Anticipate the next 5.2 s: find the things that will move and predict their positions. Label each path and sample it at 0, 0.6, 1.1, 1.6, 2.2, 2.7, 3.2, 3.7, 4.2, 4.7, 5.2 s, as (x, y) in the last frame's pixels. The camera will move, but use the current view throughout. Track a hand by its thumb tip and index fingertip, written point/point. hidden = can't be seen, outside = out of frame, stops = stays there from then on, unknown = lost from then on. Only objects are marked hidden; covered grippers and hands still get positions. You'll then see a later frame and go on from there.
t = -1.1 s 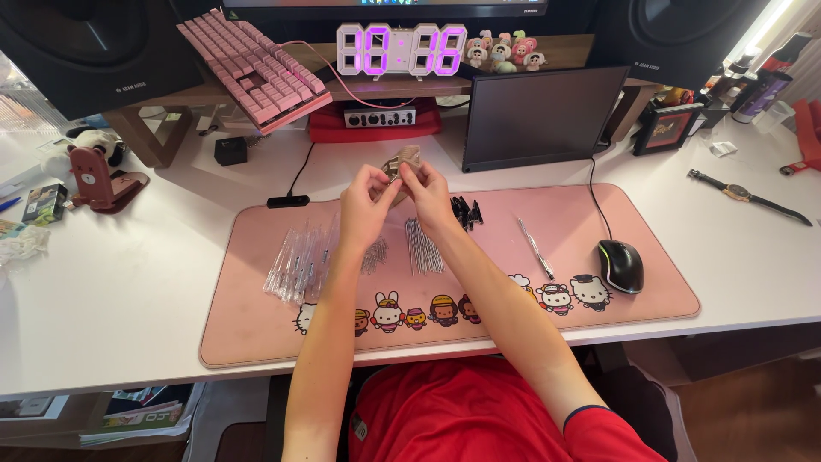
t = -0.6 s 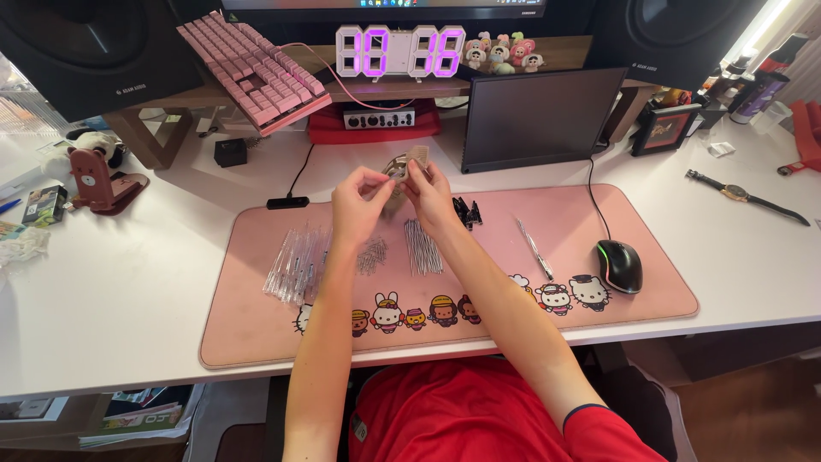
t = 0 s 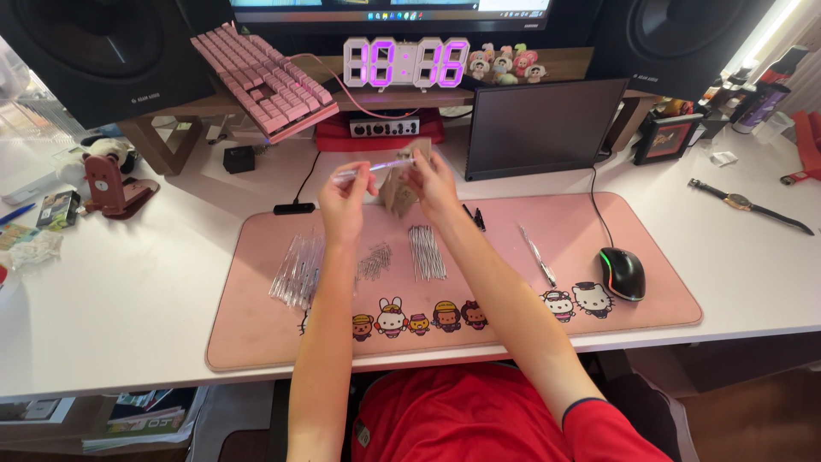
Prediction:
clear pen barrel: (373, 168) (358, 172) (350, 178) (351, 182) (366, 185) (393, 205) (401, 217) stops
small metal spring: hidden hidden hidden hidden (394, 193) (445, 175) (443, 174) (433, 179) (427, 187) (423, 186) hidden
left hand: (366, 167)/(367, 163) (339, 160)/(355, 168) (337, 161)/(355, 177) (339, 161)/(361, 174) (361, 166)/(380, 166) (403, 189)/(407, 190) (411, 196)/(419, 202) (413, 198)/(421, 204) (412, 198)/(420, 203) (410, 195)/(418, 200) (407, 194)/(414, 203)
right hand: (412, 148)/(415, 150) (407, 182)/(402, 173) (384, 225)/(381, 222) (374, 242)/(375, 240) (400, 193)/(391, 176) (452, 175)/(450, 166) (447, 174)/(447, 166) (440, 179)/(439, 172) (432, 186)/(430, 179) (430, 188)/(426, 181) (426, 192)/(423, 181)

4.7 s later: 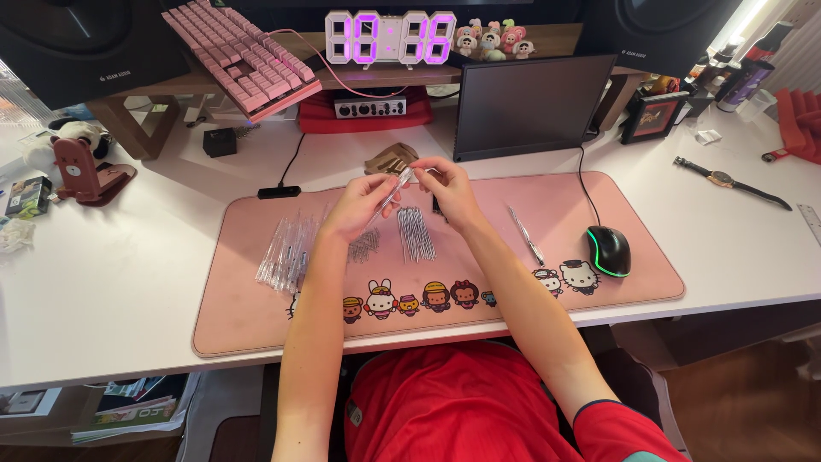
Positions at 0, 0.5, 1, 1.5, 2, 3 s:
left hand: (396, 178)/(404, 183) (392, 177)/(400, 186) (395, 179)/(402, 187) (396, 179)/(403, 187) (394, 175)/(408, 189) (409, 194)/(414, 193)

